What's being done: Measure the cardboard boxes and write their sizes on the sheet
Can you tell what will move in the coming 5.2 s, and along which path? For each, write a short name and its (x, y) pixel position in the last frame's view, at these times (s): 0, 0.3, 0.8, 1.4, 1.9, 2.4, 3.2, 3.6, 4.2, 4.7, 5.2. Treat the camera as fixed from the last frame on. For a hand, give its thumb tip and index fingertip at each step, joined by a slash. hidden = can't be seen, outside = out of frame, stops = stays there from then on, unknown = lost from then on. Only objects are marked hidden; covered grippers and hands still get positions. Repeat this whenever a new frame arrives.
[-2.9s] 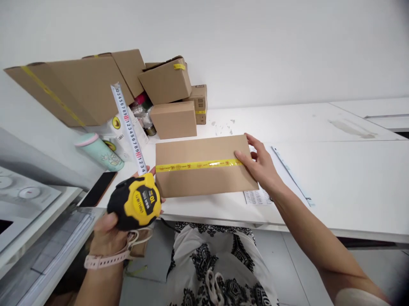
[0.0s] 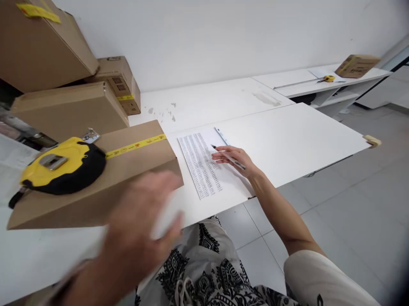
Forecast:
black and clear pen: (229, 158) (237, 163) (238, 161) (238, 158) stops
left hand: (196, 213)/(200, 191) (234, 206)/(224, 180) stops
right hand: (222, 154)/(216, 151) (226, 153)/(221, 159) (216, 160)/(221, 162) (217, 164)/(224, 167) (217, 165)/(224, 168) (217, 164)/(225, 167) stops

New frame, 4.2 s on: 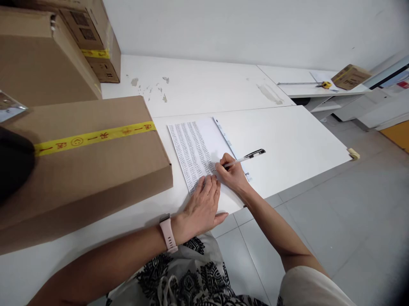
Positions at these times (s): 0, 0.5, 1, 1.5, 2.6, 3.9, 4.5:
yellow and black tape measure: (10, 162) (10, 162) (10, 162) (10, 162) (10, 162) (55, 282) outside
right hand: (216, 165)/(224, 169) (217, 165)/(224, 169) (217, 165)/(225, 169) (218, 165)/(225, 169) (219, 162)/(226, 166) (198, 242)/(167, 220) (177, 226)/(176, 213)

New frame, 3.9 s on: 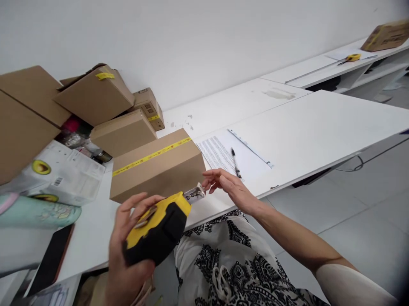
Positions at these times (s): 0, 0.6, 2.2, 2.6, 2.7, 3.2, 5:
yellow and black tape measure: (157, 229) (132, 236) (117, 173) (118, 172) (119, 172) (98, 184) (218, 227)
left hand: (164, 244)/(145, 199) (133, 248)/(116, 215) (110, 159)/(115, 164) (110, 158)/(116, 164) (106, 159)/(114, 165) (83, 173)/(93, 178) (186, 250)/(201, 210)
right hand: (218, 176)/(204, 175) (210, 177)/(209, 176) (195, 139)/(195, 136) (193, 142)/(188, 143) (193, 142)/(188, 144) (193, 142)/(186, 140) (163, 135)/(161, 137)

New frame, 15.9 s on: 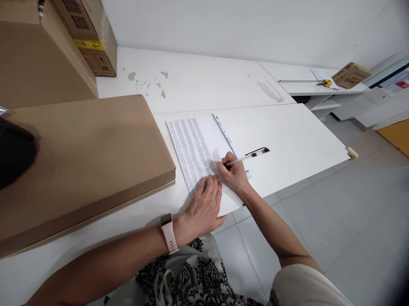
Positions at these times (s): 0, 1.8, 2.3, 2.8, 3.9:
yellow and black tape measure: (12, 151) (12, 151) outside (52, 284) outside
black and clear pen: (243, 158) (212, 177) stops
left hand: (227, 214)/(220, 180) (206, 240)/(210, 204) outside unknown
right hand: (218, 164)/(225, 168) (229, 158)/(218, 148) (233, 153)/(227, 146) unknown

